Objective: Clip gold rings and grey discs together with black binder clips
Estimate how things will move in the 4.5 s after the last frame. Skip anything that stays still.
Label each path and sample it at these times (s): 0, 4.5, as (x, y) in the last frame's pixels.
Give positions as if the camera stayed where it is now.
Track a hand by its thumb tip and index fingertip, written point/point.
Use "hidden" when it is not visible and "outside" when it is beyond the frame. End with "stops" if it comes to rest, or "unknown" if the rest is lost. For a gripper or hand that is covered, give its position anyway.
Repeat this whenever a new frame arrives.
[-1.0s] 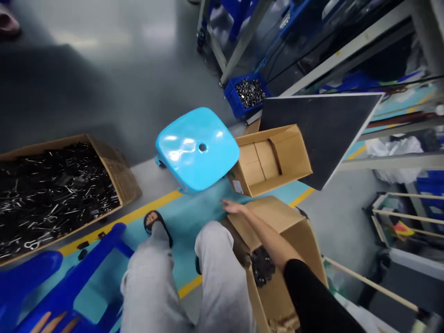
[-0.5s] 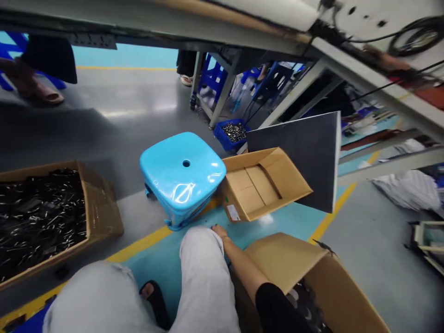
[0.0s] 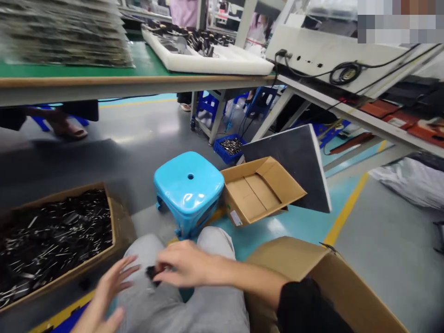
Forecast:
light blue plastic stool: (189, 187) (143, 234)
cardboard box full of black binder clips: (59, 242) (145, 179)
left hand: (130, 300)/(132, 263) (116, 196)/(111, 195)
right hand: (158, 279)/(160, 271) (145, 231)/(140, 209)

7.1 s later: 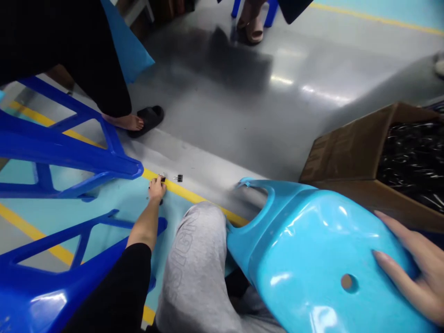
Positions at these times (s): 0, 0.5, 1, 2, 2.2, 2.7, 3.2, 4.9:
light blue plastic stool: hidden (323, 274) (298, 262) (323, 246) (320, 246) (314, 256) (442, 316) hidden
shallow open cardboard box: outside outside outside outside outside hidden hidden (178, 165)
black binder clip: (179, 178) (185, 174) (214, 145) hidden hidden hidden hidden hidden
left hand: (164, 183)/(163, 177) (193, 178)/(189, 173) (232, 145)/(225, 146) unknown

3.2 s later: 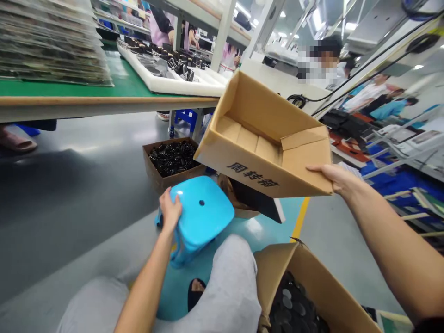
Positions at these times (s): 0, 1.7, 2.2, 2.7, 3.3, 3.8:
light blue plastic stool: (199, 213) hidden (212, 197) stops
shallow open cardboard box: (264, 143) outside stops
cardboard box of grey discs: (302, 296) (302, 296) (302, 296) (302, 296) outside outside
left hand: (178, 196)/(172, 187) outside (151, 284)/(147, 277) (193, 250)/(193, 248) (193, 244)/(192, 245) (161, 261)/(165, 252)

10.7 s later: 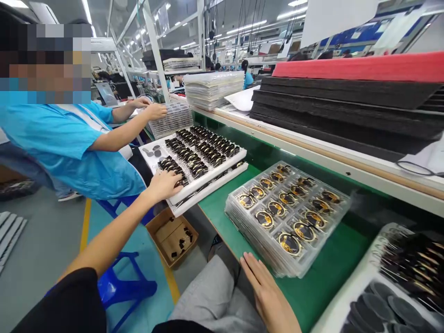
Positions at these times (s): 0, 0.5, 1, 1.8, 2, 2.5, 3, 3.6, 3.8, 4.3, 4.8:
bunch of clipped gold rings and discs: (177, 178) (163, 203) (190, 266) (198, 257) (205, 248) (190, 260) (192, 257) (197, 259) (192, 264) (191, 266) (191, 249)
left hand: (182, 184)/(179, 181) (164, 204)/(165, 202) (183, 267)/(186, 263) (174, 245)/(182, 256) (168, 233)/(172, 247) (185, 241)/(183, 257) (172, 222)/(170, 222) (181, 245)/(184, 248) (189, 247)/(191, 253) (171, 228)/(171, 238) (175, 233)/(171, 234)
right hand: (264, 288)/(241, 259) (212, 277)/(208, 258) (195, 262)/(203, 256) (190, 253)/(204, 251) (194, 248)/(204, 246) (181, 267)/(189, 256) (184, 259)/(193, 257) (193, 255)/(195, 254) (188, 267)/(190, 261) (188, 256)/(189, 259) (194, 245)/(197, 246)

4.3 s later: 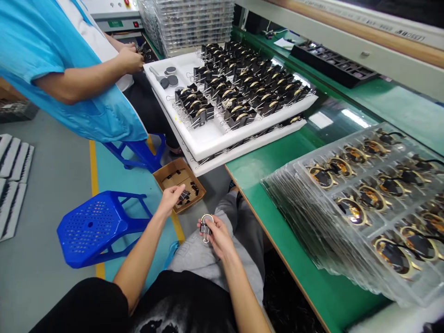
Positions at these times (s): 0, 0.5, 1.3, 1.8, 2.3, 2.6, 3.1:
bunch of clipped gold rings and discs: (206, 228) (207, 211) (225, 216) (199, 234) (116, 312) outside outside
gold ring with grey disc: hidden hidden hidden (177, 239) outside outside outside
left hand: (184, 185)/(183, 194) (187, 190)/(182, 190) (188, 195)/(176, 188) (182, 233)/(181, 229) outside outside unknown
right hand: (204, 219)/(203, 219) (212, 208)/(212, 208) (227, 214)/(225, 215) (207, 229)/(200, 223) (114, 312)/(115, 295) outside outside

